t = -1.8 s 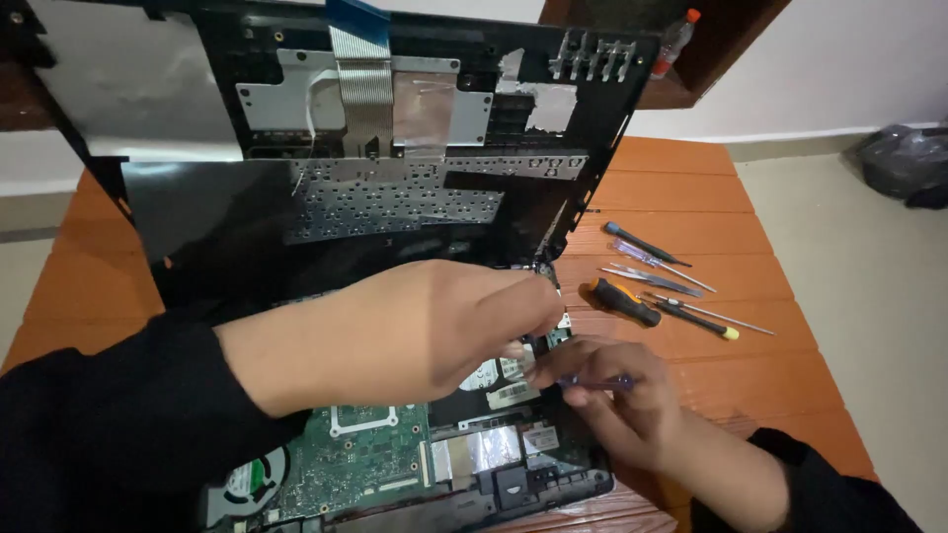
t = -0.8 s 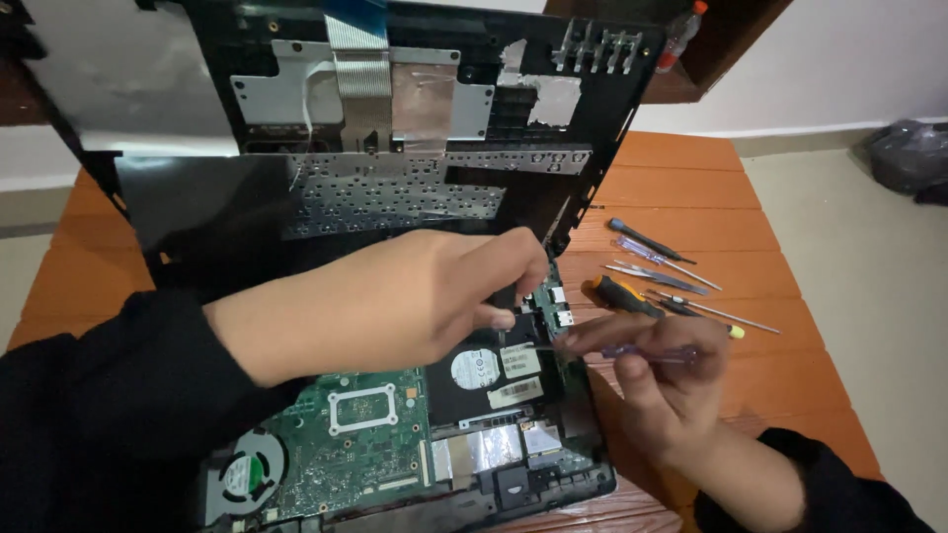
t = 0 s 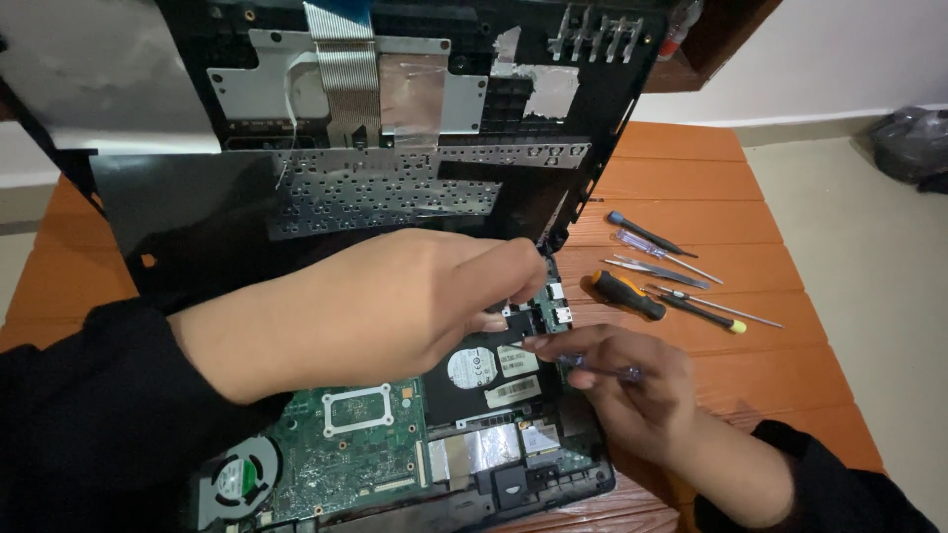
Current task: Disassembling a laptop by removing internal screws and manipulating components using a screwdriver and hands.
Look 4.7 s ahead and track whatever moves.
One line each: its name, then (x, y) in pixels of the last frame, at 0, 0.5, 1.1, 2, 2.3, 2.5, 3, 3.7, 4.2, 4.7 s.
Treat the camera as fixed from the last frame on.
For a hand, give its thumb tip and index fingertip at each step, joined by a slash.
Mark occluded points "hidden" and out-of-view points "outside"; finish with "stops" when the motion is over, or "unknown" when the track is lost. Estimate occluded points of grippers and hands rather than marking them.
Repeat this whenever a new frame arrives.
small purple-handled screwdriver: (585, 363) (582, 354) (579, 360) (575, 368) (609, 354) (610, 350) (601, 346) (637, 302) (613, 318) (620, 321)
left hand: (496, 320)/(508, 303) (495, 321)/(508, 303) (495, 320)/(504, 303) (496, 322)/(506, 304) (487, 321)/(507, 304) (486, 317)/(506, 306) (485, 322)/(509, 305) (454, 318)/(507, 308) (465, 319)/(510, 304) (464, 320)/(509, 307)
right hand: (576, 371)/(565, 381) (579, 363)/(598, 355) (570, 368)/(574, 376) (570, 375)/(578, 375) (608, 370)/(623, 377) (609, 362)/(623, 348) (596, 350)/(609, 342) (644, 284)/(660, 282) (610, 307)/(626, 306) (623, 305)/(644, 306)

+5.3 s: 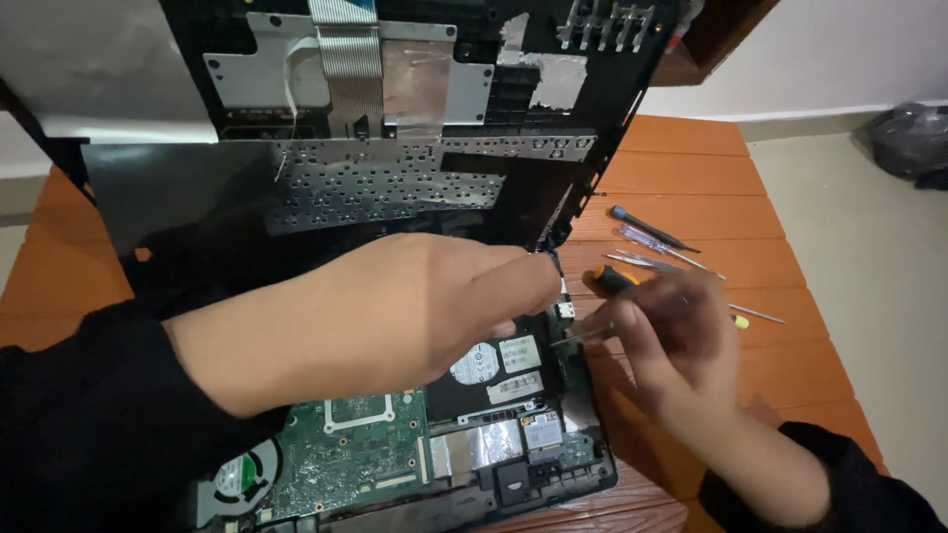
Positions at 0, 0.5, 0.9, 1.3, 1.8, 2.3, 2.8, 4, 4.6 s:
small purple-handled screwdriver: (622, 320) (622, 459) (610, 459) (568, 458) (520, 397) (476, 395) (469, 397) (419, 438) (420, 448)
black-handled screwdriver: hidden (519, 420) (468, 442) (285, 507) (299, 469) (314, 464) (317, 450) (302, 442) (299, 441)
left hand: (471, 321)/(510, 318) (532, 449)/(538, 448) (454, 472)/(498, 409) (321, 532)/(329, 464) (316, 505)/(337, 425) (340, 496)/(346, 427) (341, 479)/(342, 417) (320, 470)/(337, 410) (327, 470)/(331, 410)
right hand: (625, 311)/(642, 312) (582, 454)/(552, 425) (579, 464)/(553, 439) (552, 497)/(511, 435) (506, 409)/(484, 393) (458, 407)/(443, 398) (455, 407)/(447, 383) (435, 462)/(385, 421) (432, 496)/(405, 441)

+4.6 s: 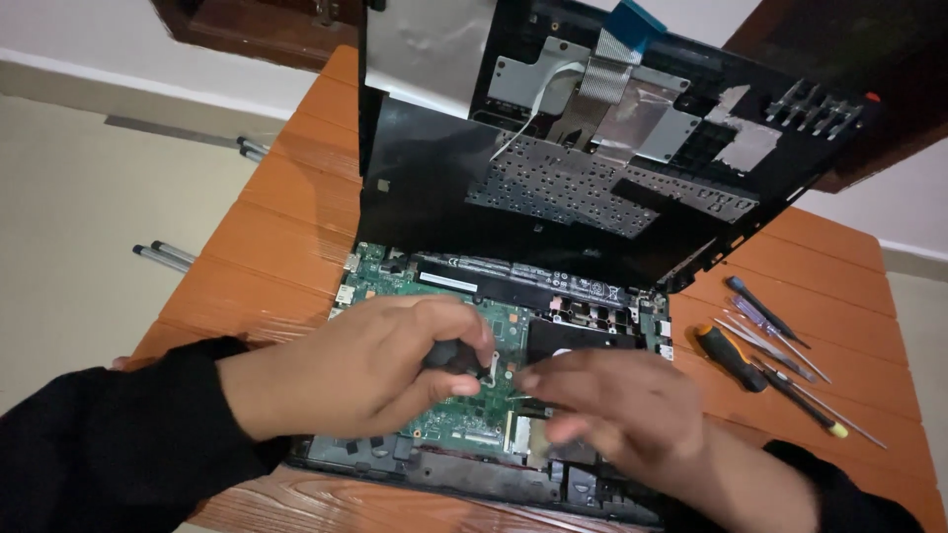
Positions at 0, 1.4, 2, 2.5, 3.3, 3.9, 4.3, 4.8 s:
small purple-handled screwdriver: (545, 400) hidden (560, 404) (559, 404) (566, 421) (572, 435) (537, 386) (555, 388)
black-handled screwdriver: (453, 358) (465, 337) (464, 333) (463, 333) (462, 333) (468, 335) (459, 332) (445, 326)
left hand: (472, 387)/(479, 345) (443, 357)/(447, 329) (451, 352)/(471, 320) (451, 352)/(471, 327) (448, 350)/(471, 328) (447, 357)/(470, 330) (505, 342)/(509, 334) (584, 424)/(561, 375)
right hand: (547, 440)/(531, 391) (605, 415)/(544, 391) (548, 432)/(556, 381) (540, 434)/(538, 372) (561, 434)/(495, 382) (540, 449)/(520, 427) (534, 396)/(505, 404) (515, 396)/(518, 396)

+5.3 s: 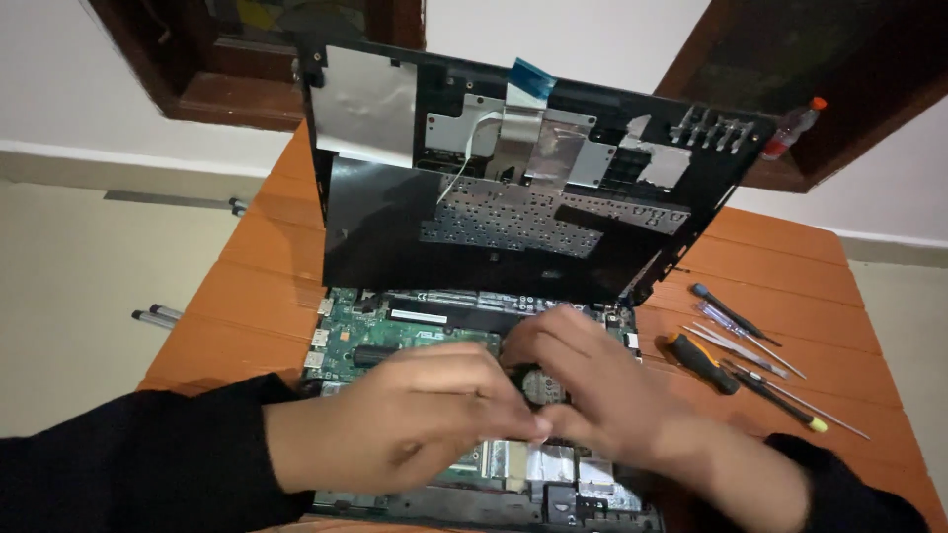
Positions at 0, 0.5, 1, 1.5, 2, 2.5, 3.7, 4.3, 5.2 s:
small purple-handled screwdriver: hidden hidden hidden hidden (466, 413) (488, 371) hidden (464, 423) hidden
black-handled screwdriver: (382, 355) (382, 355) (382, 355) (382, 355) (382, 355) (382, 355) (382, 355) (382, 355) (543, 307)
left hand: (501, 427)/(545, 425) (495, 410)/(498, 398) (501, 429)/(510, 403) (493, 384)/(505, 378) (491, 443)/(492, 413) (471, 392)/(507, 405) (485, 428)/(492, 431) (480, 447)/(495, 400) (473, 419)/(521, 427)
right hand: (546, 424)/(510, 367) (506, 402)/(486, 356) (506, 399)/(494, 356) (505, 399)/(504, 367) (507, 399)/(484, 353) (505, 397)/(488, 349) (505, 396)/(491, 357) (504, 396)/(486, 356) (647, 288)/(631, 282)

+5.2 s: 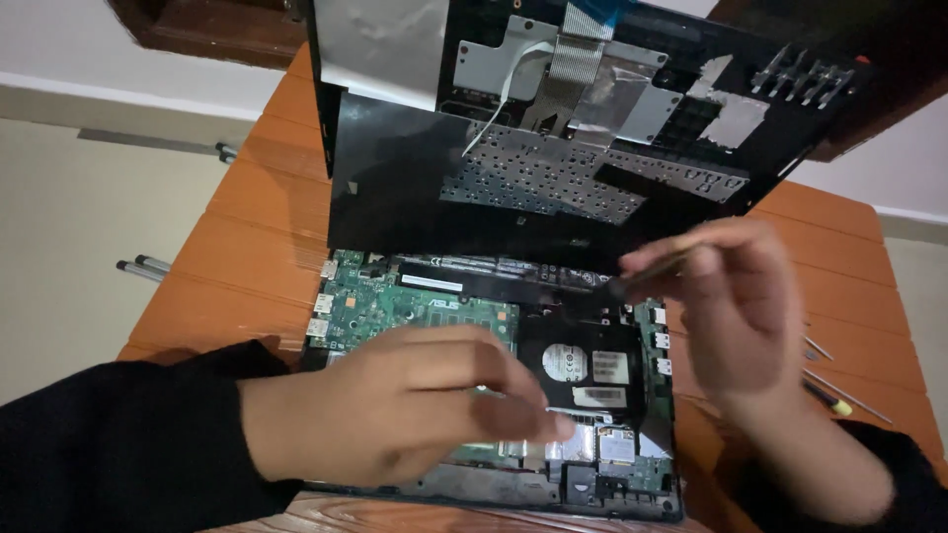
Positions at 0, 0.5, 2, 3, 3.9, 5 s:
small purple-handled screwdriver: hidden hidden (497, 398) (466, 363) (484, 372) (480, 364)
black-handled screwdriver: (619, 287) (633, 355) (799, 351) (839, 336) (853, 289) (821, 339)
left hand: (503, 403)/(567, 420) (488, 377)/(560, 377) (507, 452)/(535, 409) (498, 375)/(502, 380) (491, 376)/(497, 363) (498, 376)/(499, 370)
right hand: (700, 261)/(680, 254) (661, 336)/(647, 331) (797, 395)/(814, 348) (739, 404)/(843, 378) (690, 320)/(739, 279) (784, 414)/(719, 372)

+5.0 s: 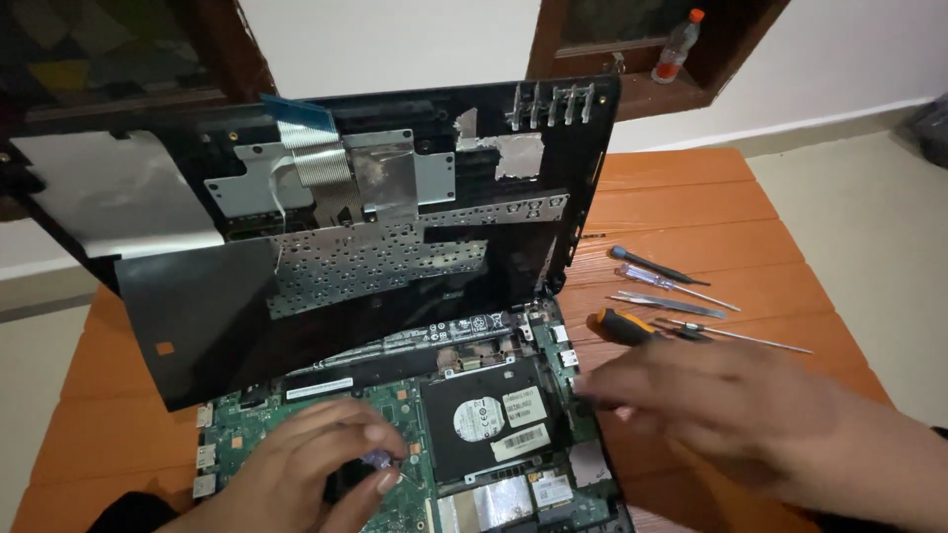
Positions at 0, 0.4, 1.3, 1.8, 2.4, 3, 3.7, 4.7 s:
black-handled screwdriver: (592, 388) (667, 393) (628, 398) (615, 399) (625, 430) (653, 391) (642, 420) (617, 391)
left hand: (398, 467)/(404, 456) (399, 468)/(402, 462) (393, 474)/(396, 426) (390, 472)/(392, 419) stops
right hand: (667, 414)/(596, 393) (627, 405)/(611, 423) (649, 402)/(600, 398) (605, 409)/(573, 385) outside/(624, 465) (657, 393)/(672, 383) (632, 425)/(629, 406) (625, 397)/(649, 413)

